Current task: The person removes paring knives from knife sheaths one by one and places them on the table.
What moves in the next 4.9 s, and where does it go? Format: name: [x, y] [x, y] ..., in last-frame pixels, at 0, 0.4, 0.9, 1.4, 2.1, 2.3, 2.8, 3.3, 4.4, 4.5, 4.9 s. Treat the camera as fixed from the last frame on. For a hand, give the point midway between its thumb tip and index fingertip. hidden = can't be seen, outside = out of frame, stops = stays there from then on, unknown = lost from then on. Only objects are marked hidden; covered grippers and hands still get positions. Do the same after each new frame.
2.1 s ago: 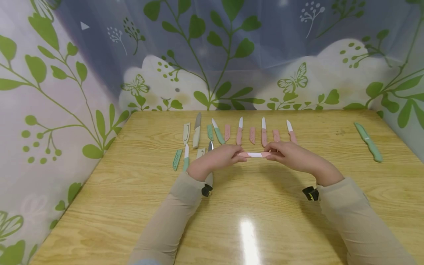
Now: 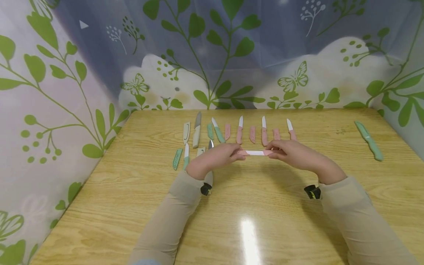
pink-handled paring knife: [266, 153] [266, 153] [267, 153] [267, 152] [272, 149] [272, 148] [261, 157] [245, 170] stops
pink knife sheath: [241, 153] [241, 153] [240, 153] [240, 152] [237, 150] [234, 149] [229, 145] hidden [222, 168] stops
left hand: [242, 157] [242, 157] [241, 157] [242, 156] [237, 154] [234, 153] [225, 154] [222, 160] stops
right hand: [264, 153] [264, 153] [264, 152] [264, 151] [269, 151] [271, 150] [258, 162] [245, 171] [241, 168] [241, 168] [241, 164]

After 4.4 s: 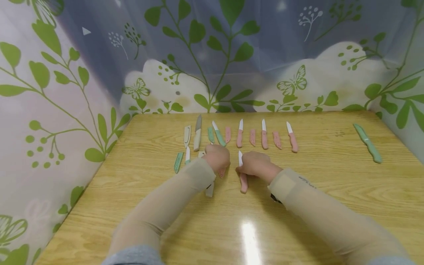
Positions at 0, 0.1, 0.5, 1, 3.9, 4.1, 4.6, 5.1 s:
green-handled paring knife: [368, 145] [368, 145] [368, 145] [368, 145] hidden [306, 135] [274, 151] [265, 159]
green knife sheath: [360, 132] [360, 132] [360, 132] [360, 132] hidden [288, 129] [255, 148] [251, 159]
left hand: [223, 162] [223, 163] [223, 165] [224, 164] [230, 142] [232, 138] [243, 141] [254, 154]
right hand: [241, 171] [241, 171] [242, 167] [268, 132] unknown

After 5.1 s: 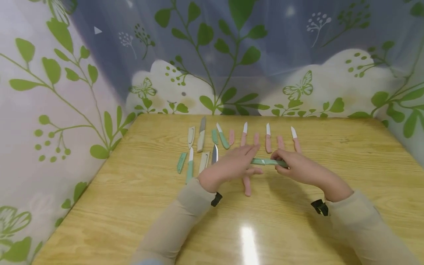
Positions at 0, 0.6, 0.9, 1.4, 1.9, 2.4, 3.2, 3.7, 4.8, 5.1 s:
left hand: [258, 156] [261, 159] [261, 161] [258, 169] [257, 170] [257, 170] [257, 169] stops

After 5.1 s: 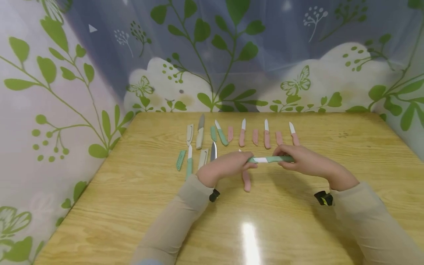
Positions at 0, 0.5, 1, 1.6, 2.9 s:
green-handled paring knife: [272, 159] [273, 159] [275, 158] [283, 152] hidden
right hand: [272, 160] [274, 159] [275, 159] [283, 154] unknown

